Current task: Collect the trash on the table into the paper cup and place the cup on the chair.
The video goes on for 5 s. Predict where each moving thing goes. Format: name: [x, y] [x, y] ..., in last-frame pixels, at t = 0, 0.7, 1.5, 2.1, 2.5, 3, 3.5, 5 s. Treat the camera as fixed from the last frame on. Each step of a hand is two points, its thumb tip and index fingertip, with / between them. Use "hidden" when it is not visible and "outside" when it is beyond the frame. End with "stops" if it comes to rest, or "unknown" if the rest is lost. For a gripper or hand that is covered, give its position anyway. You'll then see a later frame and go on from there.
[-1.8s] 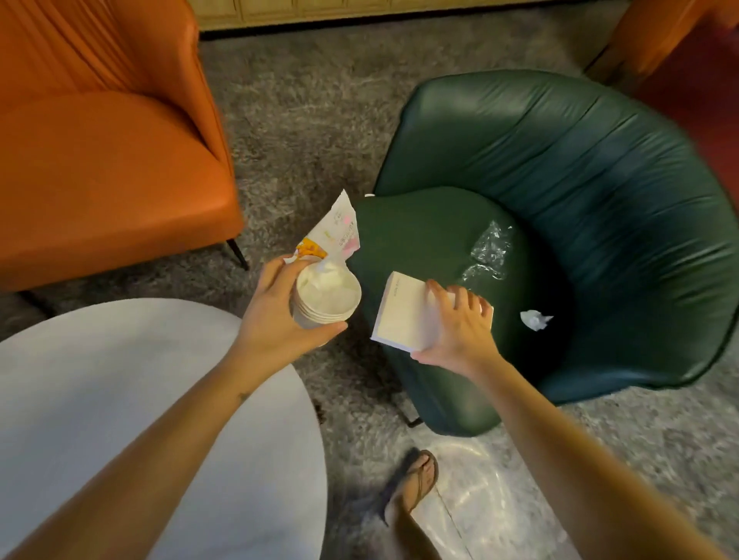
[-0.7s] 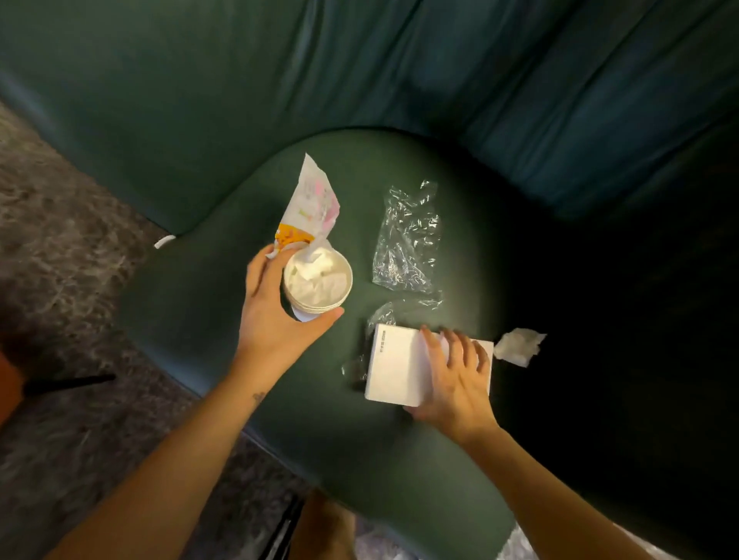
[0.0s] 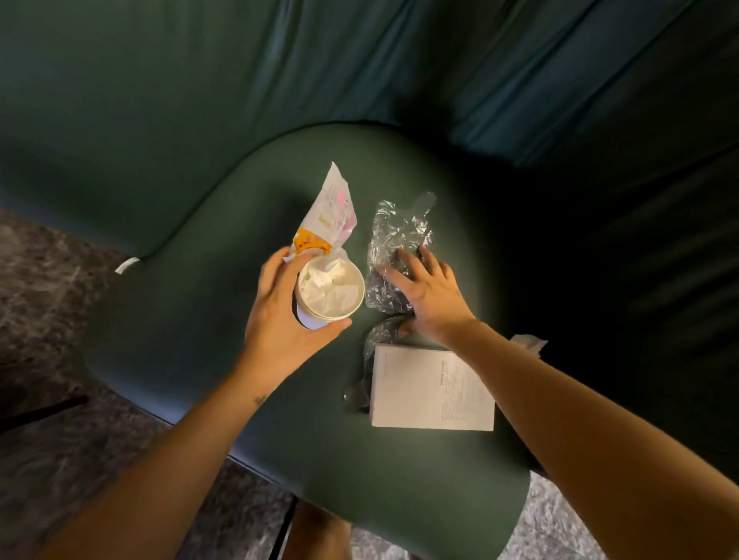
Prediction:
stack of white paper cups stuffed with tissue: [329, 290] [331, 294] [347, 293] [357, 308] [382, 308] [400, 312] [415, 314] [399, 311]
white, pink and orange snack wrapper: [328, 216] [333, 217] [358, 211] [389, 224] [400, 221] [424, 226] [446, 222] [441, 227]
clear plastic film: [396, 252] [395, 299] [386, 281] [385, 276] [400, 282] [411, 301] [427, 297] [406, 294]
crumpled white tissue: [529, 344] [529, 344] [529, 344] [529, 344] [529, 344] [502, 362] [485, 312] [419, 306]
left hand: [345, 326]/[319, 255] [347, 329]/[321, 258] [367, 323]/[345, 248] [385, 340]/[361, 267] [397, 344]/[366, 264] [422, 348]/[387, 256] [442, 342]/[411, 247] [417, 352]/[401, 274]
right hand: [393, 322]/[379, 259] [386, 301]/[395, 280] [365, 308]/[363, 283] [372, 310]/[370, 303] [482, 304]/[483, 274] [496, 363]/[500, 352] [480, 324]/[483, 315] [417, 317]/[407, 328]

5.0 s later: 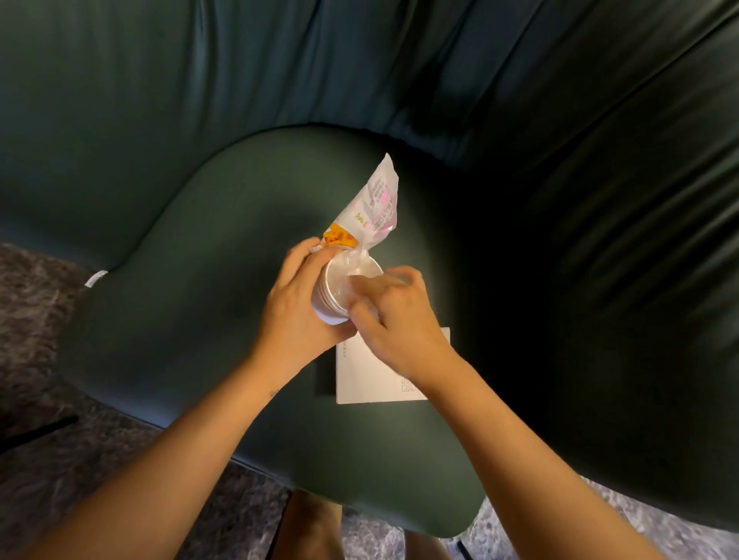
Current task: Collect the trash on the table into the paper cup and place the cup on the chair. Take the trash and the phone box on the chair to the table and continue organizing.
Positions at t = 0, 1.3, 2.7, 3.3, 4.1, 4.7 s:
stack of white paper cups stuffed with tissue: [341, 289] [264, 307] hidden hidden hidden hidden
white, pink and orange snack wrapper: [369, 209] [239, 212] hidden hidden hidden hidden
clear plastic film: [350, 275] [275, 286] hidden hidden hidden hidden
crumpled white tissue: [352, 281] [259, 297] hidden hidden hidden hidden
left hand: [361, 325]/[339, 255] [289, 327]/[228, 276] unknown
right hand: [350, 290]/[347, 303] [380, 401]/[364, 322] unknown

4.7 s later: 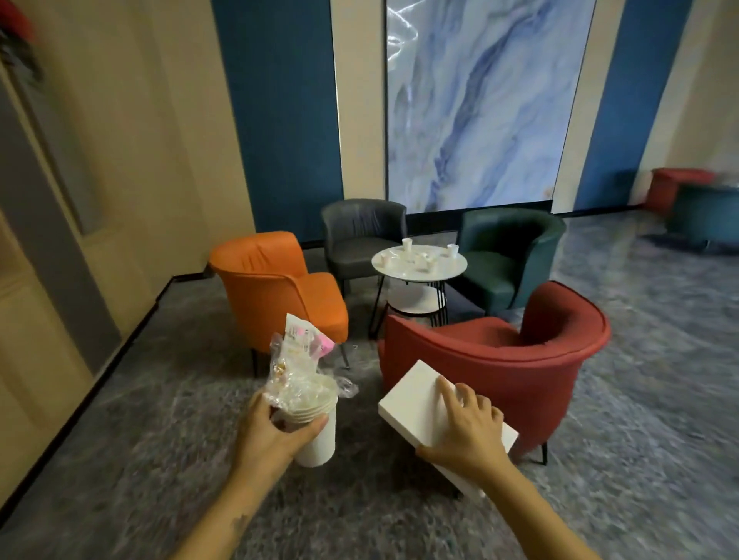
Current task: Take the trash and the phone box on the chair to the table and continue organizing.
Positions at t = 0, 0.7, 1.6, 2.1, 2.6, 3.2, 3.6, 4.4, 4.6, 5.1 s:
stack of white paper cups stuffed with tissue: [311, 425] [319, 252] [362, 218] [378, 235] [385, 248] stops
white, pink and orange snack wrapper: [305, 341] [322, 231] [367, 209] [382, 232] [393, 247] [385, 250] stops
white phone box: [443, 424] [376, 266] [403, 239] [406, 265] [403, 271] stops
clear plastic film: [303, 381] [321, 239] [363, 212] [378, 234] [384, 247] [383, 247] [381, 252] [378, 244] stops
white paper cup: [382, 260] [382, 260] [382, 260] [382, 260] [382, 260] [382, 260] [382, 260] [382, 260] [390, 257] [420, 237]
left hand: [324, 421]/[294, 378] [324, 252]/[314, 235] [365, 218]/[360, 208] [378, 238]/[377, 229] [385, 252]/[386, 241] [385, 250]/[386, 240] [385, 253]/[383, 248] [388, 261]/[383, 255] [394, 258]/[389, 252] [422, 238]/[421, 234]
right hand: [413, 444]/[439, 371] [361, 270]/[379, 246] [392, 239]/[409, 226] [395, 261]/[412, 257] [404, 252]/[414, 247] [396, 245]/[402, 245] [395, 245]/[400, 245] [401, 250]/[405, 248] [415, 254]/[422, 249] [423, 261]/[436, 255]

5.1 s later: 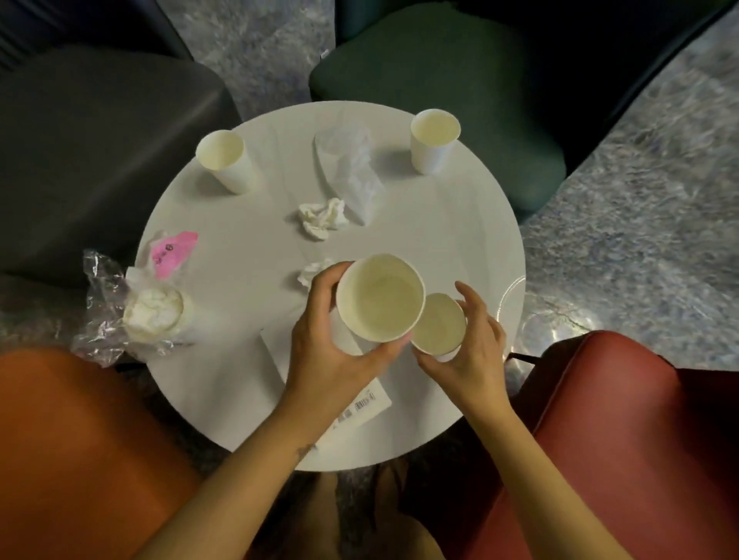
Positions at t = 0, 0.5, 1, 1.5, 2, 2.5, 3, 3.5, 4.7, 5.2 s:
white paper cup: [380, 298] [366, 253] [353, 210] [360, 206] [360, 206] [360, 206] [360, 206] [358, 186] [424, 158] [421, 158]
white paper cup: [438, 324] [383, 277] hidden hidden hidden hidden hidden hidden hidden hidden
white paper cup: [433, 139] [433, 139] [433, 139] [437, 139] [364, 112] [341, 108] [377, 132] [429, 196] hidden hidden
white paper cup: [225, 158] [225, 158] [225, 158] [225, 158] [225, 154] [298, 92] [364, 112] [418, 175] hidden hidden
left hand: [415, 334]/[367, 263] [386, 285]/[355, 219] [380, 232]/[345, 186] [344, 176]/[298, 134] [251, 146]/[196, 115] [321, 86]/[284, 57] [369, 150]/[318, 86] [378, 207]/[354, 154] [308, 223]/[276, 187] [335, 285]/[301, 209]
right hand: [407, 346]/[452, 283] [332, 282]/[394, 196] [369, 222]/[405, 149] [409, 155]/[450, 101] [340, 130]/[370, 62] [309, 128]/[334, 52] [344, 139]/[384, 60] [395, 202]/[435, 137] [397, 183]/[444, 128] [300, 269]/[303, 200]

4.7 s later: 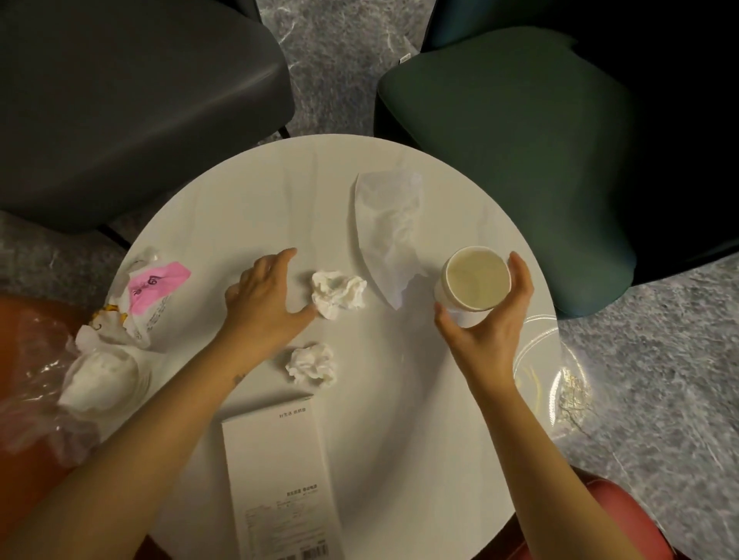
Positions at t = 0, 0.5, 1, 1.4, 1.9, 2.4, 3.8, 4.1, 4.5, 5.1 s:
stack of white paper cups stuffed with tissue: [110, 381] [110, 381] [110, 381] [110, 381] [110, 381] [110, 381] [110, 381] [110, 381] [118, 379] [129, 376]
clear plastic film: [46, 393] [46, 393] [46, 393] [46, 393] [46, 393] [46, 393] [46, 393] [46, 393] [46, 393] [155, 365]
white paper cup: [476, 281] [473, 279] [473, 279] [473, 279] [473, 279] [473, 279] [469, 278] [467, 283] [304, 315] [215, 352]
crumpled white tissue: [312, 365] [314, 358] [313, 327] [273, 275] [336, 316] [333, 284] hidden hidden hidden hidden
crumpled white tissue: [337, 293] [329, 290] [336, 321] [305, 265] [351, 318] [345, 280] hidden hidden hidden hidden
translucent white plastic sleeve: [389, 231] [389, 231] [389, 231] [357, 234] [343, 307] [343, 299] hidden hidden hidden hidden
left hand: [317, 303]/[294, 246] [325, 389]/[314, 282] [323, 336]/[313, 323] [296, 277]/[281, 273] [343, 327]/[335, 315] [342, 297]/[333, 283] [471, 308]/[459, 278] [446, 325]/[447, 265] [214, 310]/[166, 240] [169, 402]/[105, 333]
right hand: [434, 298]/[513, 253] [290, 364]/[319, 276] [329, 310]/[327, 292] [369, 287]/[359, 261] [345, 325]/[341, 274] [335, 315]/[352, 264] [465, 295]/[462, 289] [434, 312]/[472, 252] [291, 351]/[299, 274] [204, 398]/[210, 308]

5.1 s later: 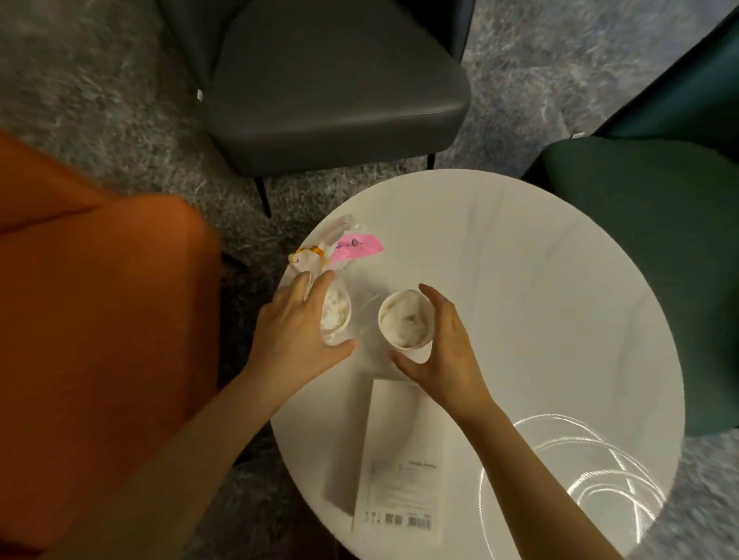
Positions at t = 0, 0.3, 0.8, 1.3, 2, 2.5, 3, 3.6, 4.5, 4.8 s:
stack of white paper cups stuffed with tissue: [333, 309] [334, 310] [335, 309] [350, 258] [421, 324] [418, 321] [286, 304] [301, 321] [333, 376] [349, 409]
white, pink and orange snack wrapper: [337, 248] [337, 248] [337, 248] [337, 248] [337, 248] [337, 248] [342, 248] [366, 296] [417, 411] [425, 433]
clear plastic film: [350, 309] [351, 305] [353, 305] [352, 236] [436, 303] [428, 296] [291, 276] [306, 294] [345, 352] [358, 381]
white paper cup: [406, 320] [408, 320] [408, 321] [407, 322] [415, 340] [421, 353] hidden hidden hidden hidden
left hand: [359, 343]/[335, 270] [347, 335]/[336, 278] [350, 330]/[338, 278] [381, 294]/[360, 217] [422, 338]/[428, 294] [406, 346]/[427, 289] [293, 329]/[287, 261] [297, 353]/[302, 288] [336, 417]/[342, 345] [349, 449]/[364, 380]
right hand: [383, 352]/[418, 285] [388, 348]/[423, 296] [386, 347]/[425, 293] [379, 347]/[426, 290] [384, 337]/[428, 285] [382, 352]/[422, 292] [312, 294]/[341, 237] [349, 309]/[358, 286] [397, 421]/[463, 381] [422, 427]/[485, 420]

